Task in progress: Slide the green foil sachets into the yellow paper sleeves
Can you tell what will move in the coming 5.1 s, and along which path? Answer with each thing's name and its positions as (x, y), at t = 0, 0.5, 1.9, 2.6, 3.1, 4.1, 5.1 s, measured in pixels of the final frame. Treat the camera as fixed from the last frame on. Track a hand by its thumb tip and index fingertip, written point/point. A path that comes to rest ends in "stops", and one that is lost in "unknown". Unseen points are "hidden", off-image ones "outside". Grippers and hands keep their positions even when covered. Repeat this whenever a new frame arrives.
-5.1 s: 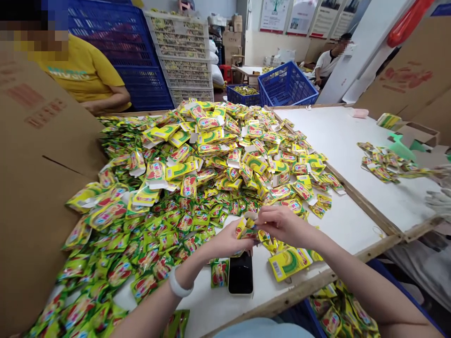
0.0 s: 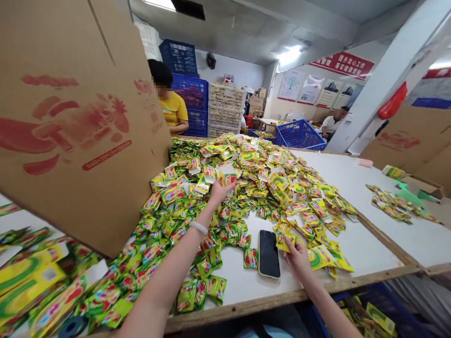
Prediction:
yellow paper sleeve: (227, 177) (260, 234) (349, 202) stops
small stack of yellow foil sachets: (285, 240) (283, 199) hidden hidden hidden hidden hidden
small stack of yellow foil sachets: hidden hidden (287, 225) (262, 221) (271, 225) (262, 244) (269, 229)
yellow paper sleeve: (204, 186) (204, 186) (204, 186) (204, 186) (204, 186) (253, 228) (255, 240)
left hand: (236, 183)/(230, 178) (280, 227)/(276, 231) (254, 225)/(257, 224) (260, 215)/(257, 215) (269, 221)/(264, 219) (264, 221)/(265, 217) (267, 251)/(266, 237)
right hand: (285, 237)/(287, 244) (283, 200)/(282, 201) (297, 225)/(300, 220) (273, 217)/(275, 224) (271, 225)/(269, 223) (267, 242)/(261, 243) (273, 228)/(269, 231)

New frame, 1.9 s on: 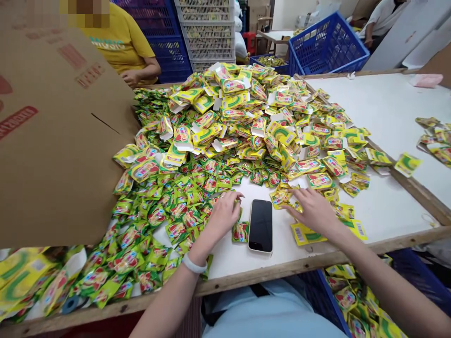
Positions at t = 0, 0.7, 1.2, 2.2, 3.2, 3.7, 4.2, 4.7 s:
small stack of yellow foil sachets: (281, 196) (244, 200) (256, 204) (240, 234) (250, 213) hidden hidden hidden
yellow paper sleeve: (173, 159) (173, 159) (173, 159) (231, 213) (238, 219) (247, 232) hidden hidden
left hand: (237, 202)/(242, 199) (239, 196)/(240, 191) (249, 204)/(248, 197) (234, 216)/(245, 198) (248, 238)/(250, 218) (254, 251)/(258, 218) (249, 215)/(250, 198) (250, 204)/(251, 197)
right hand: (293, 197)/(298, 189) (255, 199)/(261, 204) (254, 208)/(253, 202) (243, 235)/(237, 234) (253, 217)/(248, 220) (258, 243)/(252, 246) (331, 229)/(353, 198) (264, 174)/(283, 151)

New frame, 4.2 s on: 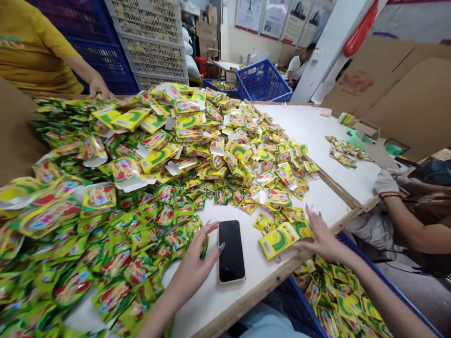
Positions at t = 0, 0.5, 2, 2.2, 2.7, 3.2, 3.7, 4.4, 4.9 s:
black smartphone: (230, 251) (232, 266) (233, 270) stops
yellow paper sleeve: (303, 230) hidden (232, 219) (232, 219) (232, 219) (232, 219) (227, 214) (196, 222) (208, 236)
small stack of yellow foil sachets: hidden hidden hidden hidden (206, 219) (243, 180) (246, 205) (230, 215) (236, 197)
left hand: (217, 247)/(216, 226) (216, 234)/(217, 225) (184, 222)/(189, 216) (186, 213)/(185, 207) (194, 220)/(198, 212) (216, 210)/(216, 198) (220, 222)/(230, 205) (208, 224)/(198, 216) (224, 229)/(222, 224)
right hand: (293, 236)/(302, 204) (228, 195)/(243, 170) (244, 197)/(238, 188) (240, 204)/(247, 203) (206, 218)/(219, 222) (241, 184)/(241, 183) (244, 210)/(236, 205) (231, 216)/(227, 214) (233, 200)/(235, 196)

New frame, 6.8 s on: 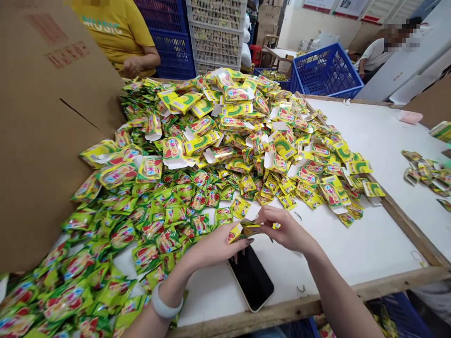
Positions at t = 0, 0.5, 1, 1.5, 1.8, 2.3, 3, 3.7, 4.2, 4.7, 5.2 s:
small stack of green foil sachets: hidden hidden hidden hidden hidden hidden hidden hidden (241, 211) (243, 207) (257, 202)
yellow paper sleeve: (202, 143) (202, 143) (202, 143) (202, 143) (202, 143) (202, 143) (202, 143) (202, 143) (202, 143) (202, 143) (199, 130)
left hand: (252, 243)/(251, 241) (247, 246)/(249, 238) (248, 247)/(252, 235) (242, 246)/(246, 227) (241, 253)/(250, 237) (241, 241)/(250, 219) (233, 219)/(234, 198) (241, 218)/(233, 207) (235, 206)/(237, 211) (242, 207)/(239, 208) (199, 142)/(195, 129)
right hand: (256, 228)/(257, 233) (248, 233)/(244, 230) (247, 234)/(239, 235) (245, 232)/(241, 233) (245, 247)/(234, 247) (243, 242)/(239, 237) (280, 195)/(282, 187) (264, 197)/(266, 205) (245, 213)/(247, 216) (248, 215)/(243, 198) (262, 204)/(259, 198)

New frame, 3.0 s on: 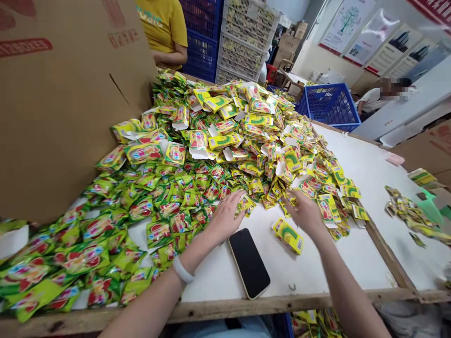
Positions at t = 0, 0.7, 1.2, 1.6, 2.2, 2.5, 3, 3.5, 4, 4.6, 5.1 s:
small stack of green foil sachets: hidden hidden (252, 204) (255, 201) (269, 199) (274, 202) (269, 207) (268, 216) hidden hidden hidden
yellow paper sleeve: (224, 141) (224, 141) (224, 141) (224, 141) (226, 127) (234, 165) (248, 216) (250, 222) (253, 219) (377, 240) (377, 240)
left hand: (244, 210)/(247, 192) (247, 213)/(240, 202) (248, 199)/(248, 204) (255, 201)/(250, 202) (223, 138)/(221, 126) (240, 176)/(241, 173) (262, 236)/(255, 228) (262, 241)/(254, 234) (264, 242)/(264, 212) (237, 197)/(242, 194) (244, 209)/(245, 217)
right hand: (287, 198)/(289, 192) (274, 197)/(272, 205) (258, 206)/(256, 211) (260, 208)/(256, 194) (275, 201)/(269, 197) (282, 202)/(275, 197) (275, 210)/(268, 207) (269, 220)/(262, 215) (275, 223)/(267, 228) (265, 195)/(262, 193) (267, 217)/(260, 217)

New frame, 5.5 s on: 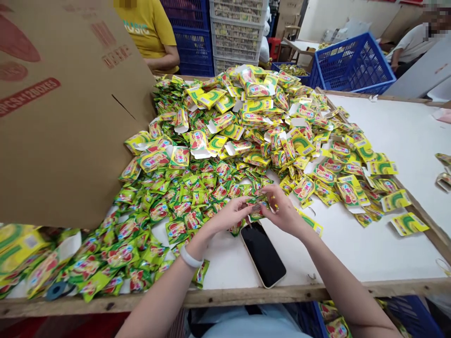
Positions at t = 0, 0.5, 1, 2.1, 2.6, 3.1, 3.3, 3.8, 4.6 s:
small stack of green foil sachets: (256, 206) (275, 192) (290, 222) (262, 256) (260, 266) hidden hidden hidden hidden
yellow paper sleeve: (199, 141) (197, 152) (195, 169) (249, 265) (249, 263) hidden hidden hidden hidden
left hand: (260, 206)/(261, 209) (208, 149)/(221, 140) (213, 182)/(217, 172) (266, 290)/(262, 245) (264, 288)/(264, 237) (199, 210)/(191, 191) (202, 209)/(198, 194) (231, 190)/(231, 178) (237, 236)/(238, 220)
right hand: (262, 205)/(260, 191) (273, 199)/(272, 198) (291, 228)/(291, 224) (264, 258)/(257, 255) (263, 274)/(257, 274) unknown

